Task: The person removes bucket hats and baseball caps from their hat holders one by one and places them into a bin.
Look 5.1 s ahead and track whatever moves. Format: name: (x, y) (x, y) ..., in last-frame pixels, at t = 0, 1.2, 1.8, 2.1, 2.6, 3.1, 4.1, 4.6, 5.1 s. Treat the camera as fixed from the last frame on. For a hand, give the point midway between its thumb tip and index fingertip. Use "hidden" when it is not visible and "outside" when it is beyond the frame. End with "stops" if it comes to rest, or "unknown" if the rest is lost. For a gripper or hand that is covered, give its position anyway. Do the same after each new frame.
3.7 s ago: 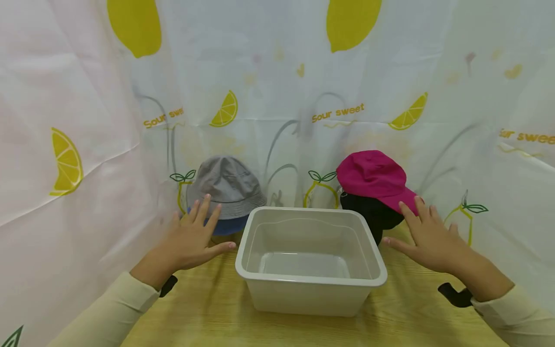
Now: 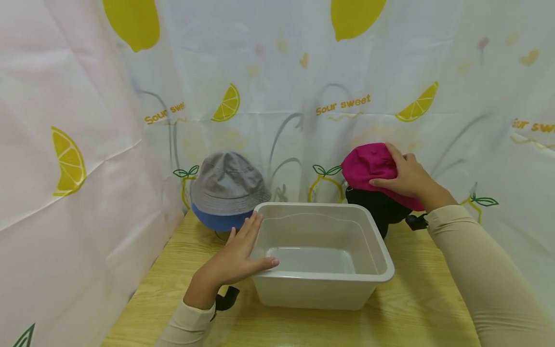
magenta baseball cap: (375, 170) (376, 169) (377, 164) (377, 159) (373, 151) (362, 151) (341, 165) (328, 181) (317, 199)
right hand: (374, 161) (380, 164) (384, 154) (383, 149) (380, 141) (369, 140) (349, 154) (333, 170) (320, 189)

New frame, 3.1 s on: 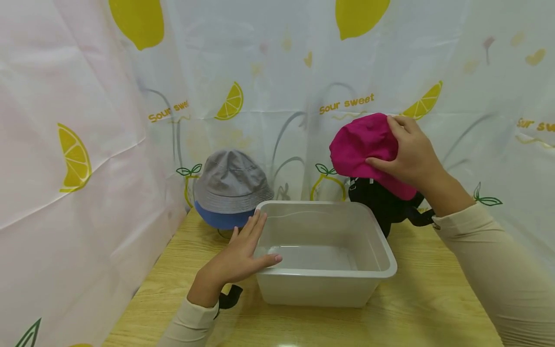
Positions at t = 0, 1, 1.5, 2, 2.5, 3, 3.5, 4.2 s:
magenta baseball cap: (367, 149) (346, 163) (332, 179) (322, 197) (314, 215) (310, 226) (304, 241) (301, 252)
right hand: (373, 139) (354, 153) (338, 169) (324, 187) (315, 203) (306, 212) (300, 226) (292, 249)

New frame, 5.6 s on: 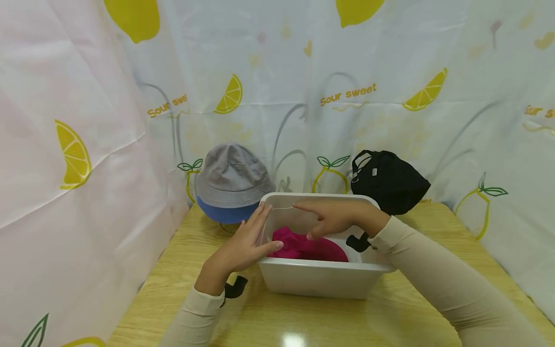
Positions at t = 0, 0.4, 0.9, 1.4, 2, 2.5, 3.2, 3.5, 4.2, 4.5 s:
right hand: (295, 222) (303, 204) (322, 185) (339, 174) (364, 164) (374, 164) (386, 168) (393, 169) (406, 172) (411, 173)

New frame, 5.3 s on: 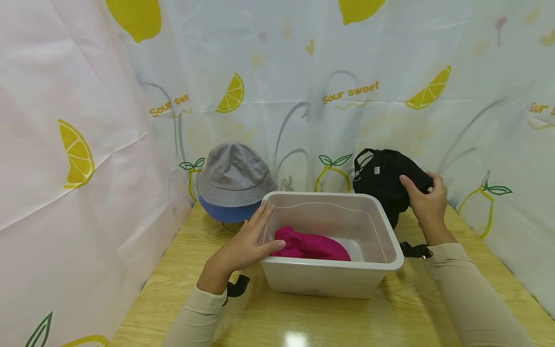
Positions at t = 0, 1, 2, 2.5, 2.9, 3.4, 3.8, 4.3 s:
black baseball cap with white logo: (395, 176) (402, 172) (413, 151) (413, 144) (406, 137) (397, 139) (393, 159) (361, 168)
right hand: (411, 174) (422, 157) (430, 130) (431, 123) (424, 120) (403, 127) (388, 140) (364, 152)

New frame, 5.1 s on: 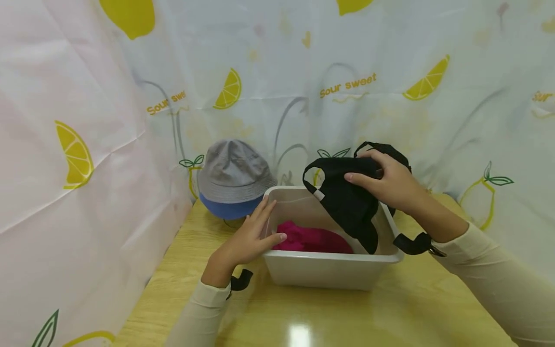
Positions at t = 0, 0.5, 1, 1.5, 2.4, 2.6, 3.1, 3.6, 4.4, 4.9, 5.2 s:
black baseball cap with white logo: (347, 197) (340, 206) (327, 220) (316, 230) (315, 239) (316, 240) (317, 243) (318, 245) (319, 243) stops
right hand: (347, 167) (335, 178) (316, 196) (307, 208) (297, 221) (296, 224) (290, 233) (289, 237) (290, 230) (296, 219) (305, 209)

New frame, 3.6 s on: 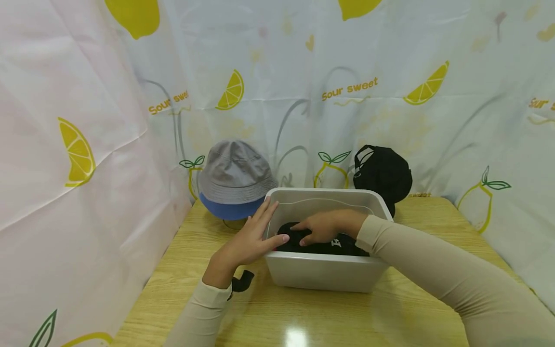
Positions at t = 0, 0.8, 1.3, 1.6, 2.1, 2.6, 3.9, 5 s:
right hand: (290, 238) (292, 231) (299, 220) (308, 210) (332, 191) (366, 170) (399, 175) (392, 180)

